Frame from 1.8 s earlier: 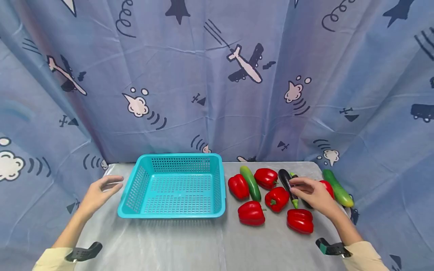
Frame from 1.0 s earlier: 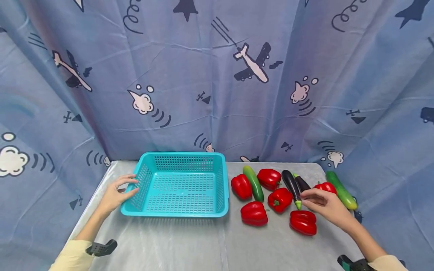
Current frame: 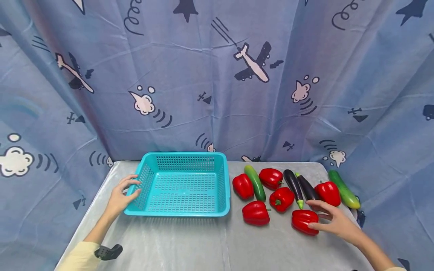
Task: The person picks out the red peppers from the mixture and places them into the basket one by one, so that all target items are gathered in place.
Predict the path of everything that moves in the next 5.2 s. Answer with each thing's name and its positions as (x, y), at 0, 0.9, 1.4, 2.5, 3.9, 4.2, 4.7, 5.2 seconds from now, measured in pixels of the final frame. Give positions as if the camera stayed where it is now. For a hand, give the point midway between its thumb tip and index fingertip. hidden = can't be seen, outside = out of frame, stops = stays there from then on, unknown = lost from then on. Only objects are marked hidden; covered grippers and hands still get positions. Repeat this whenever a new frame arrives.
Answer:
red bell pepper: (305, 222) (305, 221) (305, 221) (299, 204) (263, 177) (252, 175) (231, 173) (212, 171)
right hand: (314, 211) (310, 215) (309, 215) (304, 197) (273, 174) (261, 173) (242, 169) (223, 166)

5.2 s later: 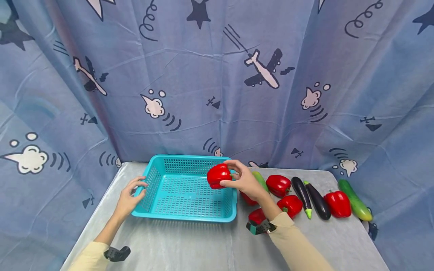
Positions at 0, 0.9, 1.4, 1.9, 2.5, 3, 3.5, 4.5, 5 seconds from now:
red bell pepper: (219, 176) (199, 175) (192, 177) stops
right hand: (230, 172) (208, 169) (201, 170) (196, 172) (197, 174) (199, 173) (200, 178) (201, 176) (201, 174)

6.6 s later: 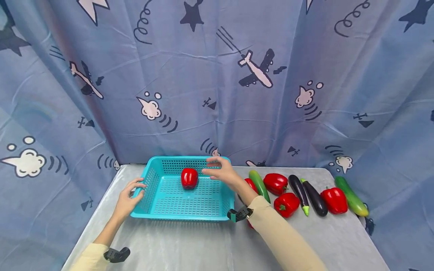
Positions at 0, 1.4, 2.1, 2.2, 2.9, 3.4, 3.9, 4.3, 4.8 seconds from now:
red bell pepper: (251, 224) (251, 224) (251, 224) (251, 224) (260, 218) (260, 217) (260, 217) stops
right hand: (212, 166) (266, 180) (273, 201) (274, 204) (271, 210) (269, 212) (269, 211) (269, 210) (268, 207)

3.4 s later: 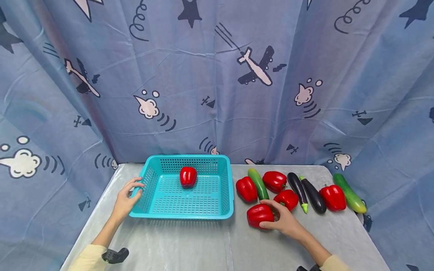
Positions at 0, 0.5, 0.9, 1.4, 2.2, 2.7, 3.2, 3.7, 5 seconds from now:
red bell pepper: (260, 216) (260, 216) (259, 216) (258, 213) (256, 197) (248, 188) (237, 183) (225, 181) (201, 173)
right hand: (268, 210) (268, 209) (268, 209) (267, 205) (265, 188) (256, 179) (246, 174) (231, 172) (209, 167)

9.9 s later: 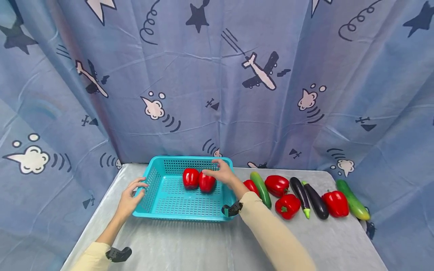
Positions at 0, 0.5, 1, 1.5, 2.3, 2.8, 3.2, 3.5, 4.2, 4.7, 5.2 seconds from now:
red bell pepper: (251, 189) (251, 189) (251, 189) (251, 189) (251, 189) (251, 189) (248, 191) (249, 192) (251, 188) (252, 179) (241, 174)
right hand: (215, 166) (222, 163) (243, 168) (263, 177) (262, 183) (255, 185) (252, 186) (253, 186) (258, 180) (260, 172) (253, 167)

